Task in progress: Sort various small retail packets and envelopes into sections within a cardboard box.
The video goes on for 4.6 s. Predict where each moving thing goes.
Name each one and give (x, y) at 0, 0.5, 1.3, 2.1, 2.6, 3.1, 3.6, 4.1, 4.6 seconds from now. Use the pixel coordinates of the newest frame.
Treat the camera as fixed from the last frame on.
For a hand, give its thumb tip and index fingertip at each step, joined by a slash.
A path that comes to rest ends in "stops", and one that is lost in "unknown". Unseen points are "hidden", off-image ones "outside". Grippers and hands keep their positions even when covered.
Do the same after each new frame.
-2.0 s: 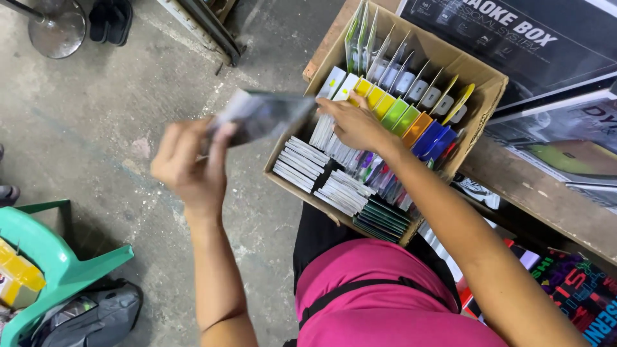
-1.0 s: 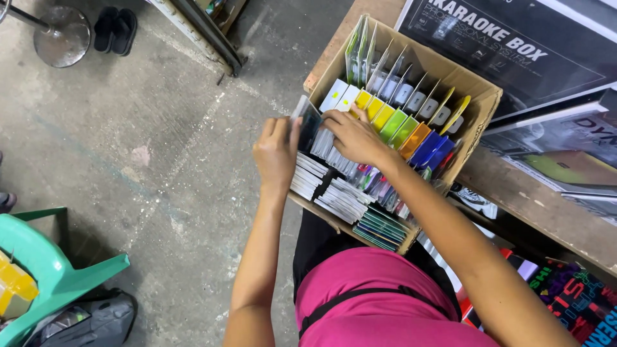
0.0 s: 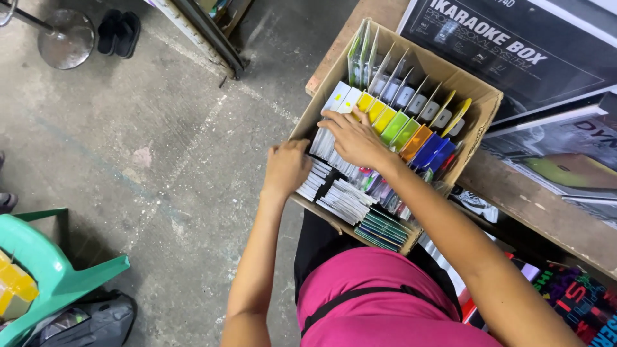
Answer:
dark gray packet with white header: hidden hidden (278, 122) (303, 124) (311, 122) (318, 129) hidden hidden hidden
dark gray packet with white header: hidden hidden hidden hidden hidden hidden hidden (320, 171) (290, 132)
left hand: (306, 157)/(305, 142) (314, 173)/(312, 161) (259, 139)/(249, 132) (291, 130)/(284, 126) (305, 132)/(297, 134) (313, 138)/(312, 135) (314, 165)/(305, 159) (310, 176)/(307, 167) (271, 144)/(260, 142)

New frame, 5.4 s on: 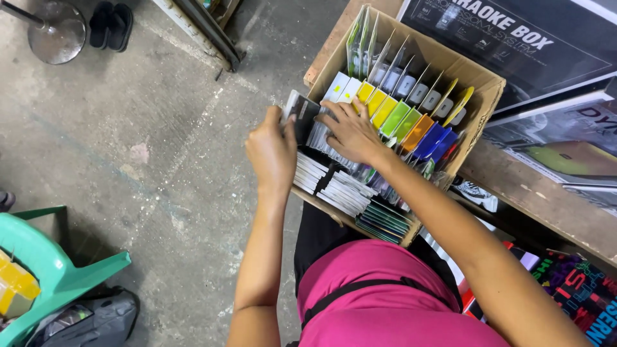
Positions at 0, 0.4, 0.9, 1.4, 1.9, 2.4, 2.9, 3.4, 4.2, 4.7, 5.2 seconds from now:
dark gray packet with white header: (302, 117) (313, 112) (318, 110) hidden hidden hidden hidden hidden hidden hidden hidden
left hand: (289, 118)/(284, 120) (311, 120)/(306, 117) (323, 108)/(313, 116) (324, 111)/(312, 98) (346, 152)/(342, 115) (347, 150)/(341, 115) (347, 145)/(334, 111) (338, 138)/(332, 110) (340, 139)/(334, 114) (337, 137)/(332, 115) (334, 136)/(334, 116)
right hand: (329, 140)/(318, 120) (328, 140)/(321, 117) (335, 126)/(333, 99) (383, 121)/(379, 112) (364, 157)/(365, 152) (367, 157)/(365, 145) (364, 157)/(358, 139) (368, 159)/(365, 151) (361, 156)/(356, 144) (358, 156)/(354, 146) (359, 154)/(352, 140)

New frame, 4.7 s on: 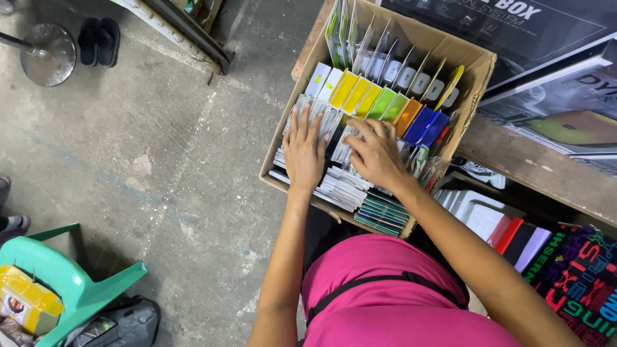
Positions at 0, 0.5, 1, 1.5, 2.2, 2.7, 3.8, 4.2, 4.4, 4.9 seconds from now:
left hand: (327, 136)/(320, 114) (324, 136)/(322, 115) (321, 136)/(321, 116) (319, 139)/(323, 116) (316, 145)/(316, 134) (314, 146)/(311, 134) (307, 152)/(305, 138) (306, 153)/(302, 136) (304, 153)/(301, 135) (302, 152)/(294, 136)
right hand: (351, 153)/(346, 143) (351, 151)/(343, 137) (347, 152)/(339, 136) (348, 154)/(340, 141) (343, 153)/(326, 123) (344, 154)/(334, 140) (324, 154)/(321, 119) (321, 152)/(319, 115) stops

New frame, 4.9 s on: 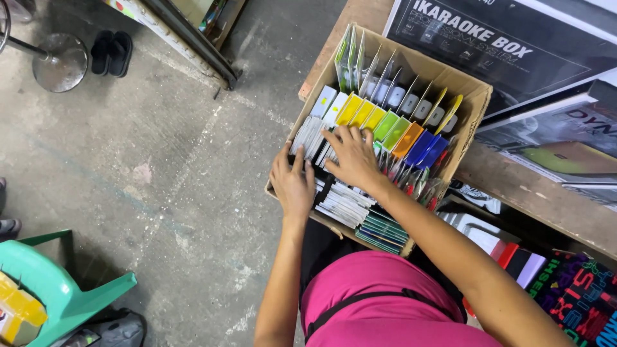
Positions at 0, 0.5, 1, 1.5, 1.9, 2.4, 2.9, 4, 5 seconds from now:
dark gray packet with white header: hidden hidden hidden hidden (310, 117) (259, 125) (280, 123) (305, 134) hidden
left hand: (308, 163)/(301, 147) (310, 168)/(298, 149) (312, 167)/(296, 147) (311, 156)/(303, 146) (294, 132)/(290, 128) (223, 150)/(221, 153) (254, 140)/(250, 141) (295, 145)/(292, 144) (281, 175)/(284, 162)
right hand: (325, 162)/(325, 131) (323, 161)/(318, 119) (330, 156)/(328, 116) (379, 148)/(371, 135) (380, 148)/(372, 136) (319, 154)/(307, 134) (316, 159)/(305, 138) (320, 160)/(310, 138) (342, 168)/(335, 156)

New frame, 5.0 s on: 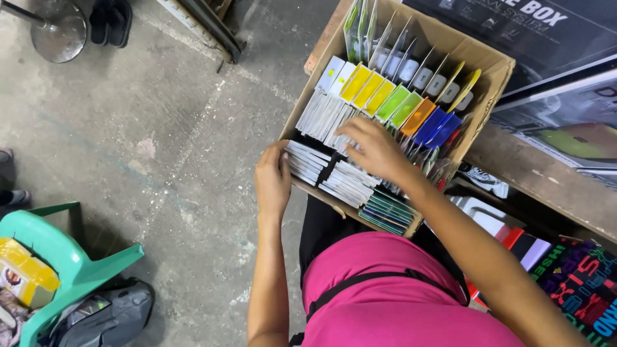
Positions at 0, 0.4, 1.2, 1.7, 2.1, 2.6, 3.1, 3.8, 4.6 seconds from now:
left hand: (282, 156)/(285, 142) (286, 151)/(285, 137) (287, 135)/(288, 129) (287, 128)/(281, 119) (283, 140)/(285, 134) (281, 147)/(280, 140) (281, 147)/(286, 140) (282, 148)/(283, 142) (279, 159)/(285, 142)
right hand: (346, 150)/(339, 137) (376, 147)/(371, 141) (315, 160)/(321, 146) (312, 160)/(314, 148) (313, 162)/(315, 156) (312, 154)/(315, 152) (314, 159)/(314, 150) (316, 169)/(314, 160) (308, 168)/(313, 165)

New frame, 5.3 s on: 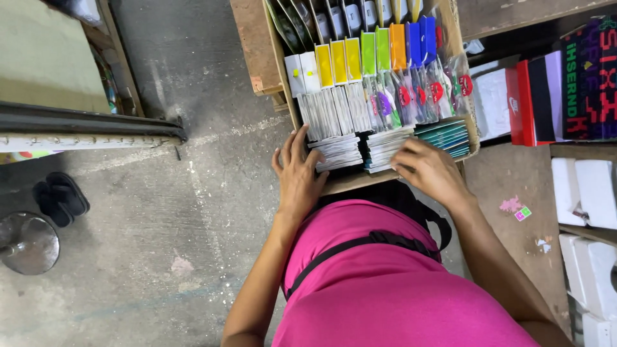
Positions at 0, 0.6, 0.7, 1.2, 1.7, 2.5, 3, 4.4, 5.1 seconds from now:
green packet with white header: (384, 168) (371, 175) (361, 173) (333, 176) hidden hidden hidden hidden hidden
left hand: (325, 176)/(320, 162) (322, 174)/(320, 164) (322, 174)/(321, 165) (313, 167)/(317, 157) (335, 177)/(323, 132) (331, 170)/(326, 142) (336, 171)/(329, 132) (334, 177)/(329, 140) (338, 176)/(331, 134)
right hand: (397, 170)/(396, 162) (405, 161)/(406, 157) (391, 163)/(390, 159) (343, 177)/(342, 171) (348, 167)/(349, 159) (402, 165)/(402, 157) (399, 166)/(400, 160) (377, 148)/(383, 144) (402, 157)/(403, 151)

